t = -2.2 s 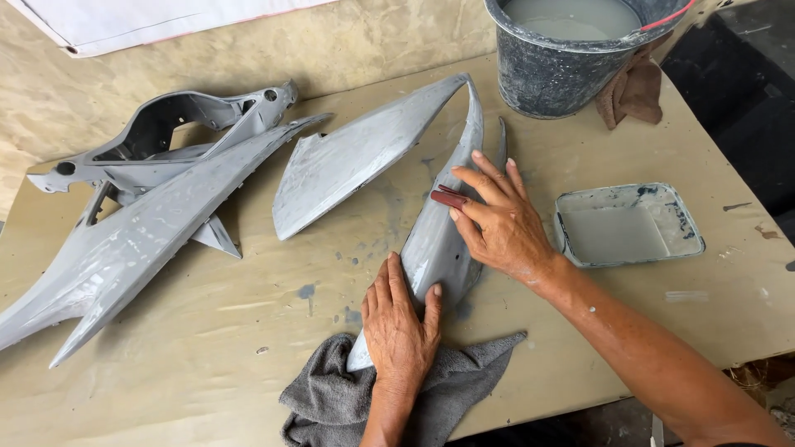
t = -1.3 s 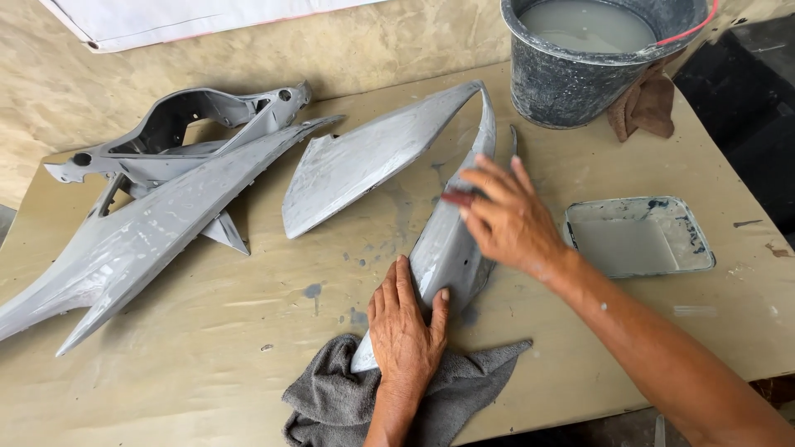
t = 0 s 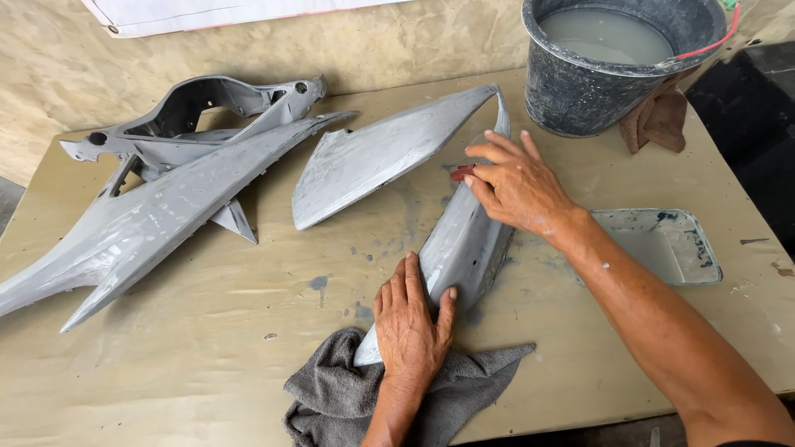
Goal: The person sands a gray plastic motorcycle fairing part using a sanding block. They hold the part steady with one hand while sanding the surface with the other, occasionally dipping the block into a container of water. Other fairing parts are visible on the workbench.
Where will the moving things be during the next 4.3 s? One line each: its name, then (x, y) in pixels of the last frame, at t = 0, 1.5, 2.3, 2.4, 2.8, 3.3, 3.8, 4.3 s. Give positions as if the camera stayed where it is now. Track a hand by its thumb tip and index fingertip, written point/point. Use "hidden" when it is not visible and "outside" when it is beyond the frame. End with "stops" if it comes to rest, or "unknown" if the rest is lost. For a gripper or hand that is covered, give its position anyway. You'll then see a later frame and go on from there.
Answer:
gray V-shaped motorcycle fairing: (465, 226) (472, 204) (450, 244) (465, 211) (448, 239) (461, 218) (447, 214) (447, 214)
dark red sanding block: (463, 174) (436, 258) (458, 227) (443, 256) (460, 226) (574, 228) hidden hidden
left hand: (452, 290)/(408, 256) (449, 294)/(407, 259) (431, 289)/(409, 260) (432, 289)/(408, 259) (443, 291)/(413, 257) (473, 290)/(446, 245) (617, 240)/(618, 237) (601, 246)/(597, 245)
right hand: (475, 183)/(483, 195) (441, 271)/(435, 263) (464, 241)/(458, 233) (448, 273)/(436, 261) (464, 239)/(453, 229) (579, 242)/(570, 230) (652, 252)/(655, 251) (652, 254)/(649, 256)

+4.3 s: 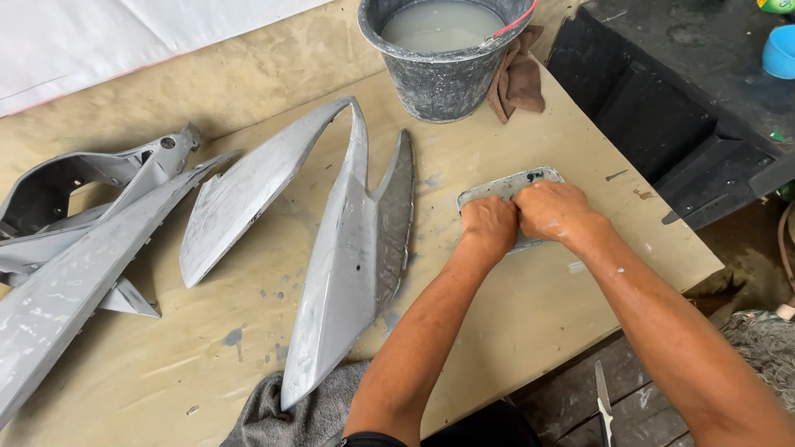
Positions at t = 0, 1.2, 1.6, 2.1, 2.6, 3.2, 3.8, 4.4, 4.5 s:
gray V-shaped motorcycle fairing: (350, 230) (360, 212) (353, 215) (350, 213) (325, 280) (346, 268) (342, 275) (346, 271) (341, 279)
dark red sanding block: hidden (393, 195) (383, 196) (383, 197) (342, 295) (368, 262) (348, 254) (363, 230) (335, 261)
left hand: (500, 221)/(498, 221) (377, 229)/(325, 218) (362, 243)/(316, 223) (353, 237)/(320, 215) (309, 304)/(288, 284) (313, 281)/(310, 266) (339, 299)/(306, 269) stops
right hand: (529, 221)/(531, 222) (397, 223)/(401, 212) (382, 223)/(380, 201) (377, 222)/(379, 201) (344, 320)/(340, 297) (371, 275)/(365, 267) (345, 268)/(349, 260) (363, 244)/(367, 240) (334, 275)/(335, 270)

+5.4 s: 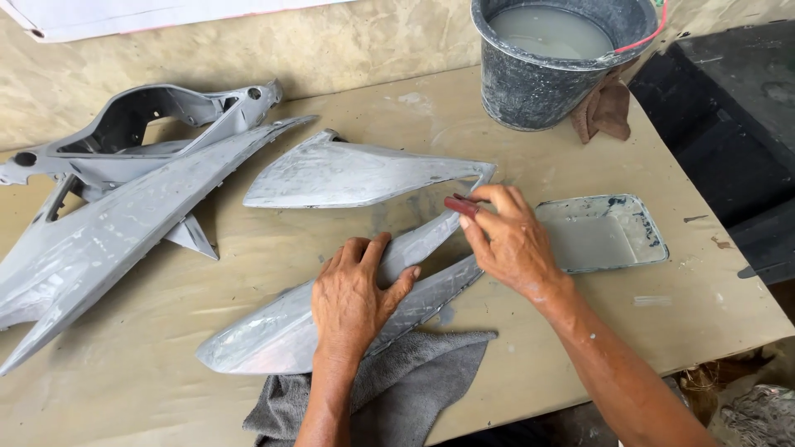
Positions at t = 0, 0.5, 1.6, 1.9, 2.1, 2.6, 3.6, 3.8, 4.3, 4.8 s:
dark red sanding block: (461, 206) (481, 186) (447, 237) (423, 267) (437, 250) (412, 269) (434, 237) (429, 243) (440, 241) (458, 216)
left hand: (415, 271)/(385, 239) (404, 255)/(389, 236) (392, 251)/(386, 237) (393, 253)/(386, 231) (387, 254)/(386, 229) (383, 257)/(385, 232) (382, 257)/(386, 233) (383, 257)/(387, 232) (403, 263)/(393, 233) (412, 263)/(389, 235)
right hand: (467, 216)/(466, 220) (476, 201)/(481, 200) (448, 254)/(444, 235) (427, 282)/(417, 258) (438, 267)/(432, 250) (416, 284)/(406, 260) (436, 252)/(431, 237) (429, 260)/(424, 243) (442, 256)/(436, 242) (458, 236)/(455, 225)

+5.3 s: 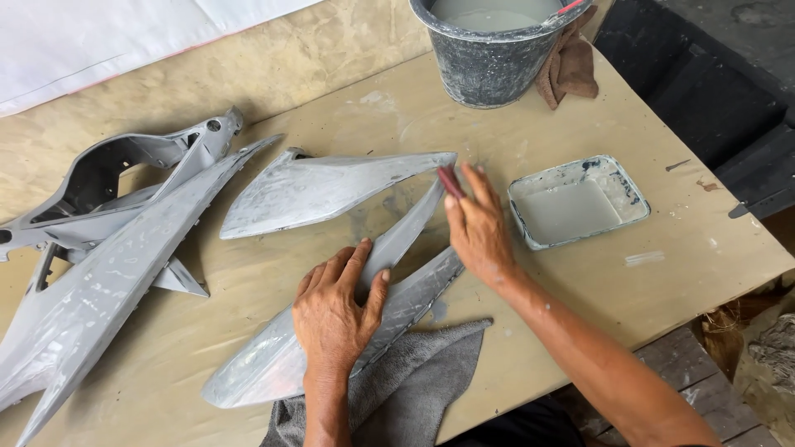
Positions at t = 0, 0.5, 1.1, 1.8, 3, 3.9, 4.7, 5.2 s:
dark red sanding block: (450, 183) (456, 166) (447, 189) (444, 198) (422, 239) (407, 277) stops
left hand: (386, 269)/(363, 242) (386, 269)/(362, 243) (385, 269)/(362, 244) (384, 269)/(362, 243) (366, 265)/(366, 244) (363, 265)/(362, 244) (365, 265)/(363, 245) (372, 265)/(362, 246)
right hand: (449, 202)/(448, 193) (455, 186)/(453, 171) (447, 210)/(444, 198) (441, 219)/(447, 228) (424, 255)/(415, 235) (416, 290)/(397, 267) (410, 291)/(398, 271) (408, 298)/(398, 275)

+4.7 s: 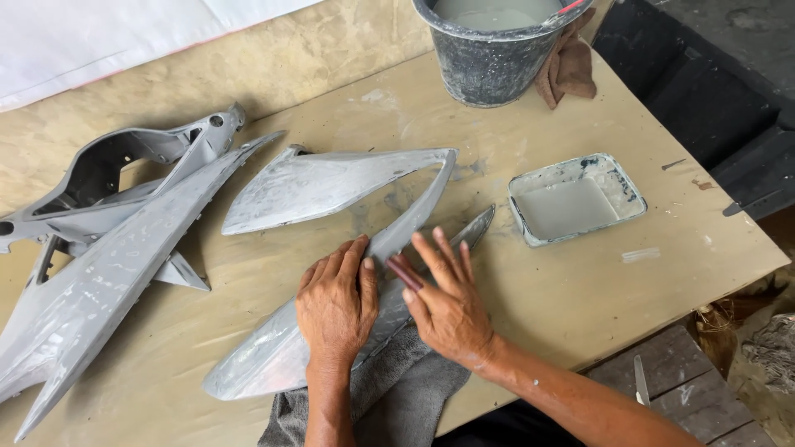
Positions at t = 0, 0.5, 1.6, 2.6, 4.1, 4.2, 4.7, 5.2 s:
dark red sanding block: (405, 272) (405, 274) (435, 222) (444, 198) (451, 177) (453, 174) (446, 183) (446, 182)
left hand: (365, 260)/(364, 240) (373, 260)/(363, 241) (381, 262)/(362, 239) (394, 269)/(362, 239) (390, 263)/(361, 238) (387, 263)/(362, 237) (375, 259)/(360, 239) (374, 261)/(358, 241)
right hand: (410, 287)/(399, 267) (408, 294)/(399, 271) (429, 242)/(427, 224) (437, 219)/(435, 210) (447, 197)/(445, 186) (453, 190)/(447, 183) (444, 200)/(436, 184) (445, 200)/(439, 185)

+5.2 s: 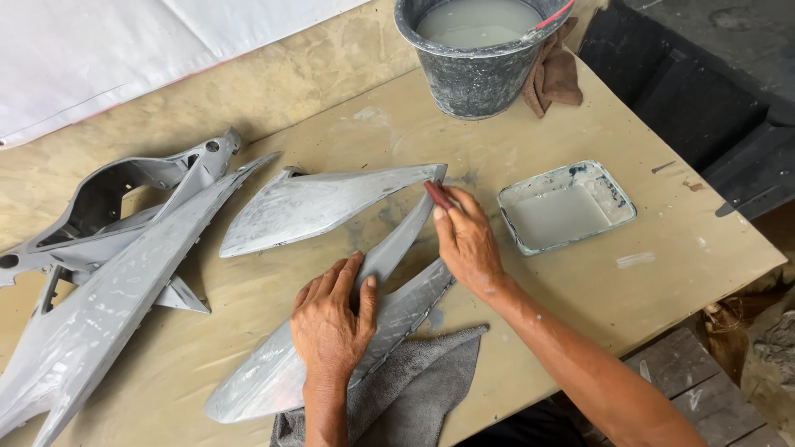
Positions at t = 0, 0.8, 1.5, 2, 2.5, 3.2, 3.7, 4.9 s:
gray V-shaped motorcycle fairing: (384, 258) (382, 265) (375, 267) (375, 268) (365, 281) (381, 267) stops
dark red sanding block: (439, 195) (408, 220) (403, 225) (399, 231) (374, 256) (408, 220) (430, 194) (454, 173)
right hand: (438, 212)/(432, 198) (416, 232)/(423, 239) (411, 239)/(424, 245) (406, 243)/(422, 255) (381, 269)/(399, 278) (416, 232)/(434, 247) (435, 209)/(451, 216) (464, 186)/(455, 182)

